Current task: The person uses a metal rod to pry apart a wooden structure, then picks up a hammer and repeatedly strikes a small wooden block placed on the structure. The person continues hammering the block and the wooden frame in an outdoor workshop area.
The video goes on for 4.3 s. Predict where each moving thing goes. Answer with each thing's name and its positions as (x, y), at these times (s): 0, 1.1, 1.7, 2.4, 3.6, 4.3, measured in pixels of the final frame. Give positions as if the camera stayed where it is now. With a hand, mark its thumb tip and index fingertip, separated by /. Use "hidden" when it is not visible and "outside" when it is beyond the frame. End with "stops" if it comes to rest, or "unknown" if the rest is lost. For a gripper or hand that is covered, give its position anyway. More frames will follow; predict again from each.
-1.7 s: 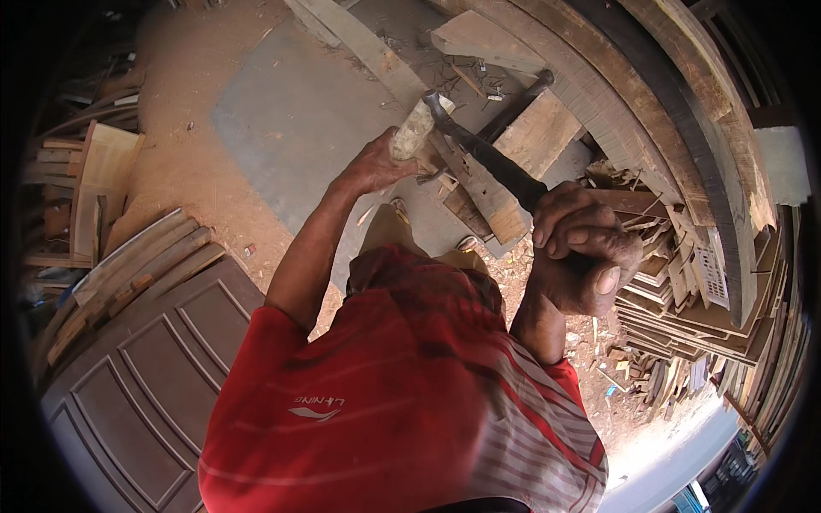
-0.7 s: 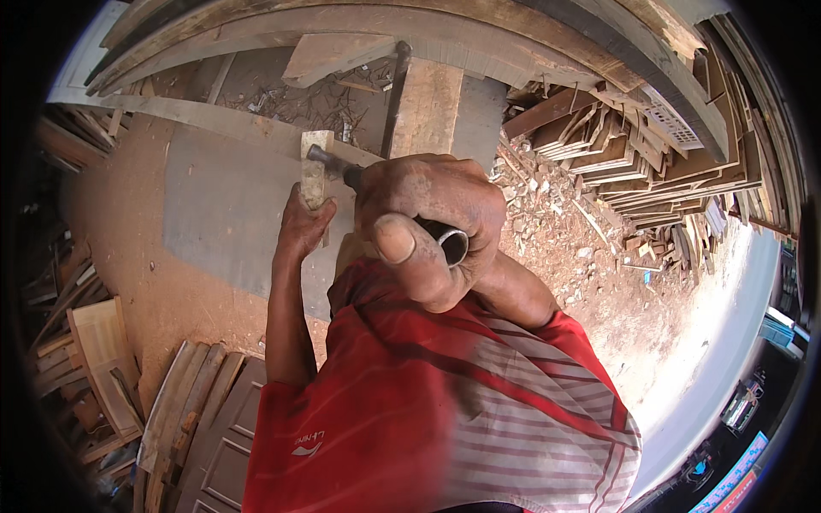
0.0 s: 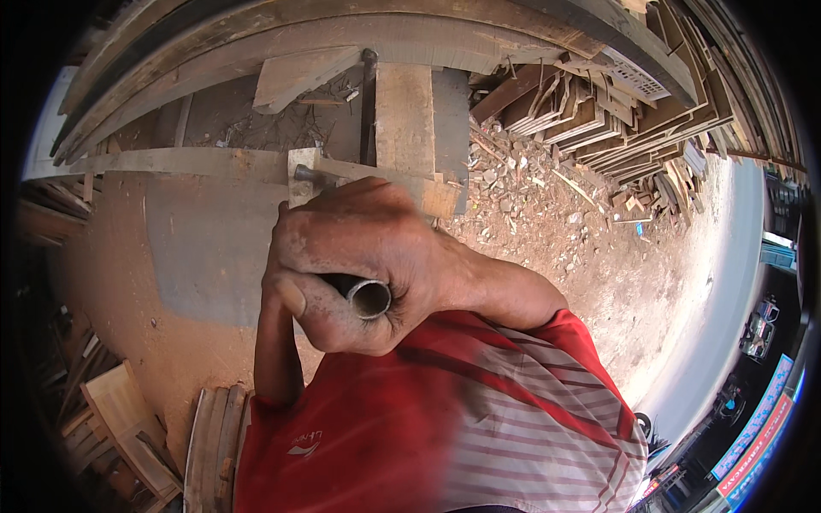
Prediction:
claw hammer with black wrapped handle: (336, 263) (256, 226) (291, 193) (549, 194) (303, 227) (280, 243)
small pale wooden block: (303, 177) (318, 179) (286, 132) (299, 36) (288, 51) (288, 51)
left hand: (329, 215)/(297, 198) (273, 239)/(253, 217) (235, 179)/(215, 143) (323, 39)/(309, 20) (255, 189)/(258, 139) (235, 198)/(245, 143)
right hand: (289, 263)/(321, 267) (357, 275)/(344, 270) (439, 247)/(414, 205) (610, 281)/(546, 230) (282, 264)/(301, 247) (281, 264)/(293, 254)

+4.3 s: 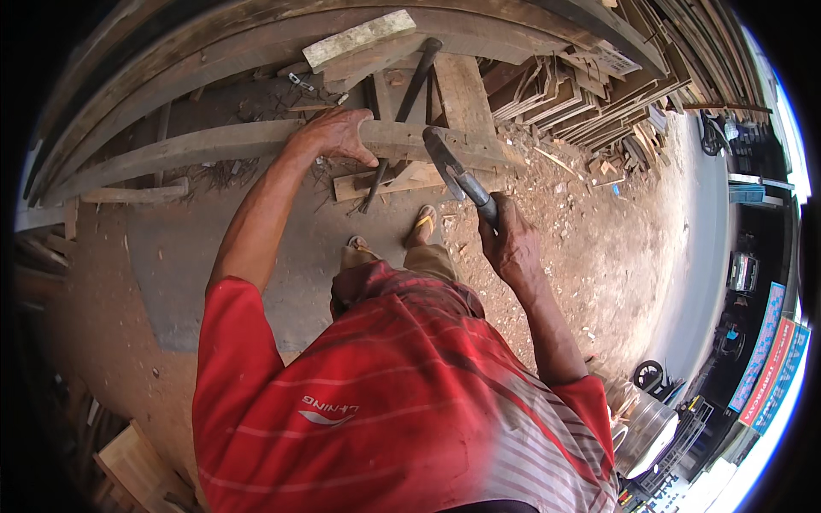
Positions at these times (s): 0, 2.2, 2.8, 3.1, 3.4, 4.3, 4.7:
claw hammer with black wrapped handle: (477, 195) (450, 160) (478, 180) (481, 184) (531, 170) (522, 184) (533, 181)
left hand: (369, 168)/(365, 114) (362, 169)/(352, 121) (368, 171)/(358, 121) (370, 170)/(363, 122) (369, 167)/(363, 121) (375, 163)/(369, 114) (386, 152)/(377, 111)
right hand: (481, 215)/(494, 203) (463, 192)/(465, 152) (488, 201)/(493, 166) (491, 203)/(494, 168) (521, 190)/(539, 171) (510, 206)/(528, 184) (552, 190)/(531, 184)

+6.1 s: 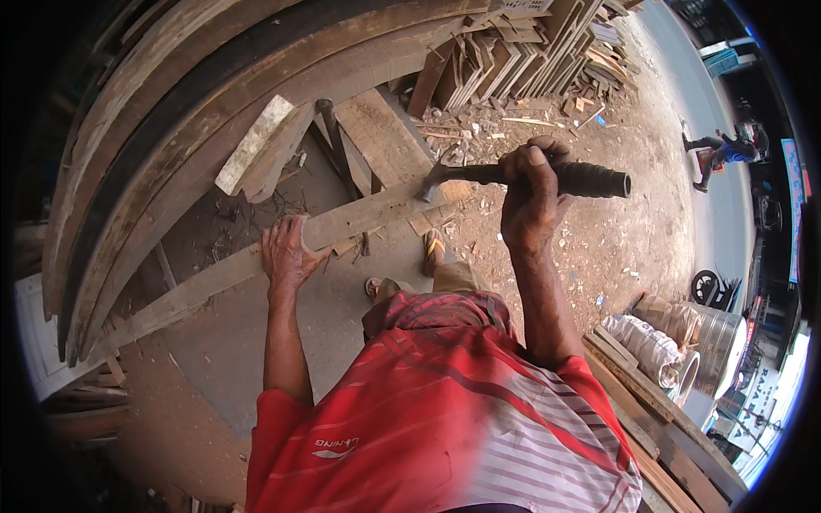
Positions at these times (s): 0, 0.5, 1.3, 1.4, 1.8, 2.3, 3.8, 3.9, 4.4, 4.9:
claw hammer with black wrapped handle: (509, 174) (338, 194) (406, 297) (419, 288) (409, 301) (364, 294) (345, 260) (397, 232) (321, 269) (356, 273)
left hand: (326, 247)/(302, 216) (319, 267)/(294, 236) (325, 277)/(293, 240) (325, 276)/(294, 240) (320, 280)/(292, 239) (316, 279)/(293, 244) (327, 268)/(305, 231) (318, 267)/(295, 232) stops
right hand: (531, 153)/(536, 143) (302, 212)/(319, 184) (398, 332)/(408, 306) (435, 333)/(439, 304) (428, 349)/(432, 294) (385, 278)/(382, 261) (377, 196)/(392, 192) (434, 188)/(440, 177) (289, 222)/(307, 226) (321, 214)/(333, 206)

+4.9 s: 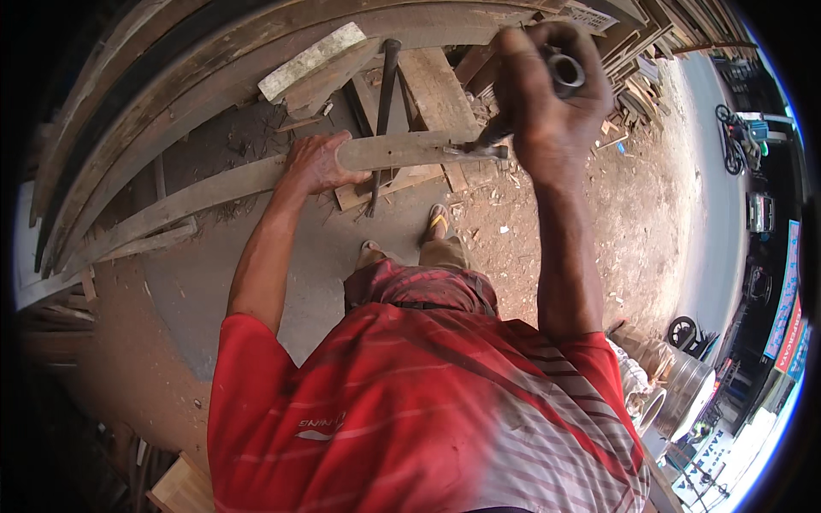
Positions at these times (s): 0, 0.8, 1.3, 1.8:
claw hammer with black wrapped handle: (513, 118) (555, 123) (527, 111) (568, 111)
left hand: (362, 178)/(342, 137) (365, 175)/(345, 136) (355, 169)/(335, 130) (370, 162)/(348, 123)
right hand: (516, 49)/(519, 52) (628, 82)/(619, 88) (587, 60)/(582, 81) (541, 72)/(544, 62)

